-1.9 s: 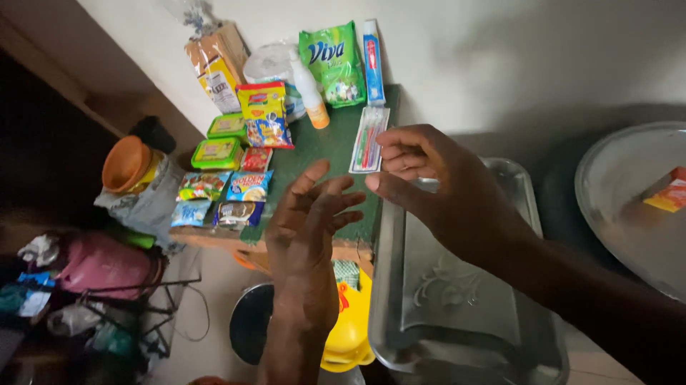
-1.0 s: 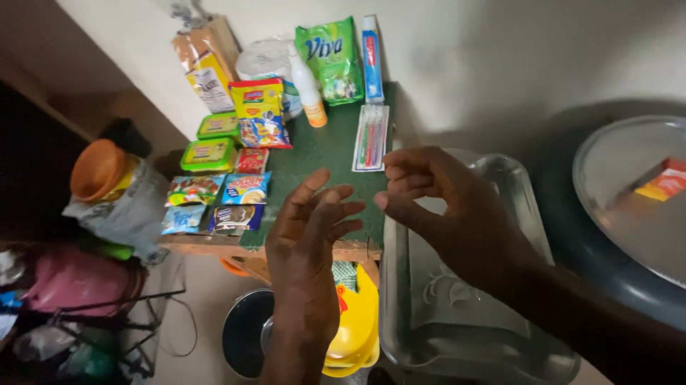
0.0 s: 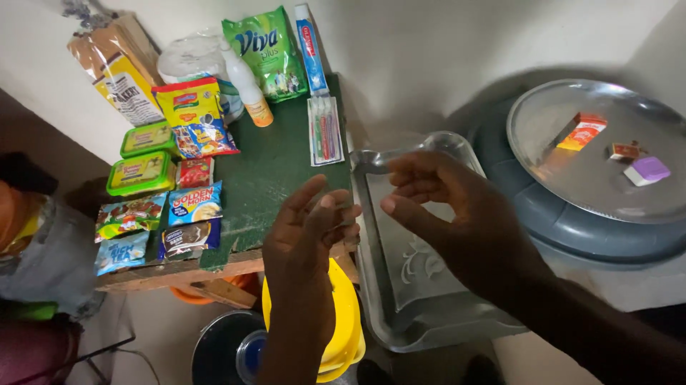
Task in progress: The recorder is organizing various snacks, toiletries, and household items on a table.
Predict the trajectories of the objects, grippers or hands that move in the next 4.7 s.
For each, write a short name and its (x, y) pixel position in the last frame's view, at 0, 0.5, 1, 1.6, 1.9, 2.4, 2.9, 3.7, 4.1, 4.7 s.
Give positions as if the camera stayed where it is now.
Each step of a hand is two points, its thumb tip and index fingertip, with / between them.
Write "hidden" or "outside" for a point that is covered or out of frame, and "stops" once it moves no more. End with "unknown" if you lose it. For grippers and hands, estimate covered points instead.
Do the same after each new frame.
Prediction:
left hand: (323, 205)/(326, 182) (365, 191)/(360, 168) (510, 167)/(477, 150) (599, 164)/(541, 149) (598, 146)/(552, 134) (553, 128)/(519, 122) (513, 148)/(492, 141) (564, 114)/(529, 111) (624, 98)/(582, 99) (633, 88)/(583, 96)
right hand: (389, 206)/(396, 173) (443, 199)/(443, 161) (570, 202)/(545, 169) (651, 188)/(612, 155) (659, 165)/(633, 136) (608, 161)/(591, 134) (566, 170)/(558, 149) (613, 144)/(586, 125) (668, 129)/(641, 110) (672, 126)/(655, 113)

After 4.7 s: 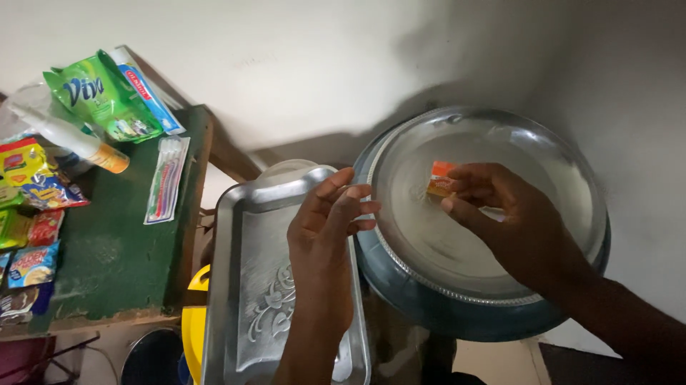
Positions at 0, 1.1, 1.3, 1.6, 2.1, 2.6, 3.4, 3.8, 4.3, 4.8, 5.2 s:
small orange Chivita juice carton: (442, 179) (442, 179) (442, 179) (453, 180) (454, 177) (458, 180) (442, 181) (419, 194) (389, 224) (326, 259) (323, 261)
left hand: (353, 189)/(352, 174) (379, 179)/(371, 172) (383, 172)/(376, 167) (386, 174)/(378, 167) (386, 172)/(375, 166) (384, 181)/(375, 174) (354, 196)/(358, 182) (340, 218)/(345, 197) (321, 257)/(322, 220) (302, 292)/(327, 256) (303, 292)/(321, 261)
right hand: (450, 206)/(456, 180) (467, 184)/(472, 156) (460, 187)/(468, 159) (461, 190)/(465, 172) (464, 184)/(463, 173) (469, 185)/(468, 171) (448, 186)/(458, 176) (430, 194)/(443, 185) (403, 228)/(409, 210) (362, 224)/(359, 222) (347, 226)/(355, 229)

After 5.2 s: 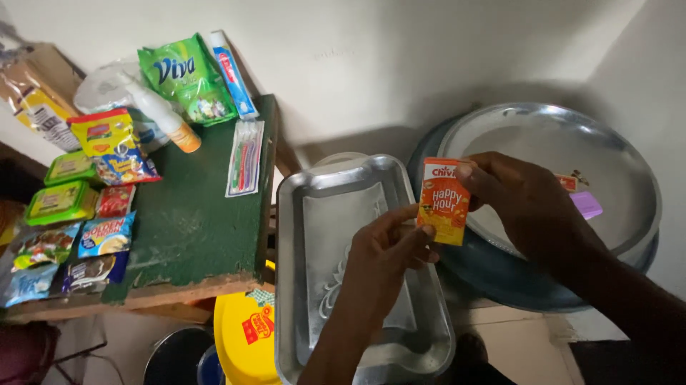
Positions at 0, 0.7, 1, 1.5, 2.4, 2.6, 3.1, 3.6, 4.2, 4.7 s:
small orange Chivita juice carton: (444, 201) (440, 214) (458, 233) (442, 270) (218, 298) (193, 307) (170, 293) (180, 251) (157, 233) (104, 259)
left hand: (426, 228)/(426, 211) (430, 244)/(424, 225) (447, 262)/(433, 241) (433, 299)/(415, 272) (233, 320)/(249, 287) (212, 331)/(232, 300) (196, 311)/(217, 286) (204, 275)/(217, 257) (182, 258)/(197, 238) (143, 276)/(166, 255)
right hand: (470, 168)/(459, 183) (456, 175)/(446, 196) (470, 194)/(452, 197) (444, 221)/(418, 233) (250, 246)/(257, 248) (229, 253)/(248, 262) (204, 249)/(222, 253) (204, 216)/(213, 221) (188, 196)/(203, 196) (154, 225)/(178, 225)

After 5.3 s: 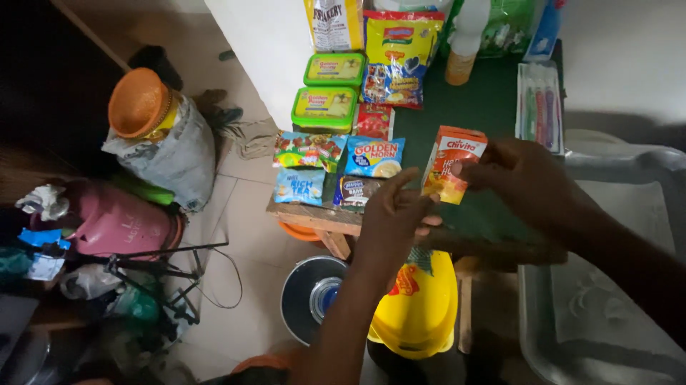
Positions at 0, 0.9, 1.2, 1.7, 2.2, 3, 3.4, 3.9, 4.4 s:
small orange Chivita juice carton: (453, 165) (413, 105) (413, 105) (416, 106) (413, 110) (412, 101) stops
left hand: (429, 197)/(418, 172) (423, 209)/(420, 192) (420, 203)/(420, 189) (418, 191)/(417, 178) (421, 193)/(419, 179) (420, 153)/(414, 137) (437, 143)/(429, 130) (502, 157)/(481, 141) (532, 187)/(501, 163)
right hand: (465, 171)/(470, 172) (421, 114)/(424, 108) (422, 114)/(427, 113) (420, 115)/(424, 110) (419, 121)/(424, 117) (443, 128)/(449, 107) (477, 125)/(475, 103) (553, 145)/(542, 123) (579, 178)/(551, 149)

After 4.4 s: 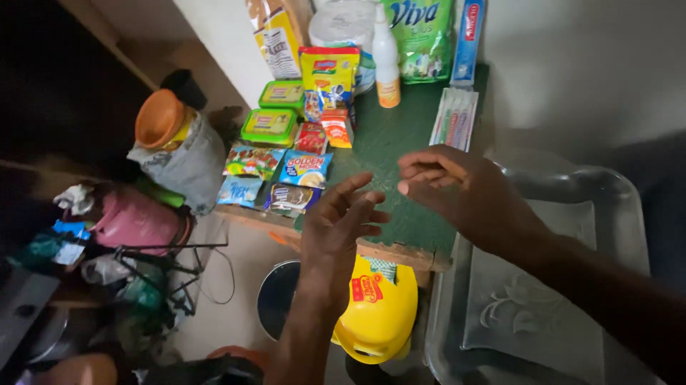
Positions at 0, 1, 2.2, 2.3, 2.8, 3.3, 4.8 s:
left hand: (371, 196)/(370, 177) (351, 195)/(365, 181) outside outside outside outside outside
right hand: (405, 191)/(404, 167) (418, 226)/(432, 200) outside outside outside outside outside

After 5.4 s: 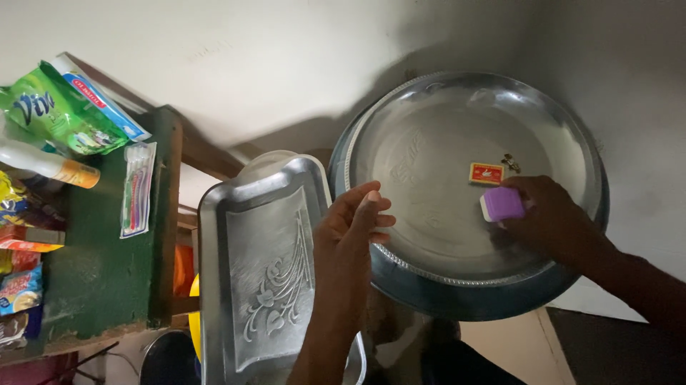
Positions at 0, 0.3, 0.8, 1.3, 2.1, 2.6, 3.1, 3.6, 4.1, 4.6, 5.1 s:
small container with purple lid: (502, 204) (491, 198) (422, 204) (329, 227) (199, 292) (174, 334) outside outside outside outside (30, 319)
left hand: (372, 196)/(378, 188) (373, 206)/(379, 199) (335, 231)/(344, 211) (255, 270)/(266, 232) (209, 328)/(210, 256) (191, 370)/(177, 290) outside/(115, 376) outside outside/(37, 374) (55, 350)/(54, 322) (62, 340)/(61, 312)
right hand: (493, 225)/(505, 188) (486, 220)/(504, 181) (417, 226)/(436, 179) (331, 240)/(358, 194) (234, 263)/(273, 229) (219, 278)/(252, 255) (195, 378)/(207, 323) outside/(148, 369) outside/(83, 337) (40, 351)/(60, 305) (68, 319)/(83, 281)

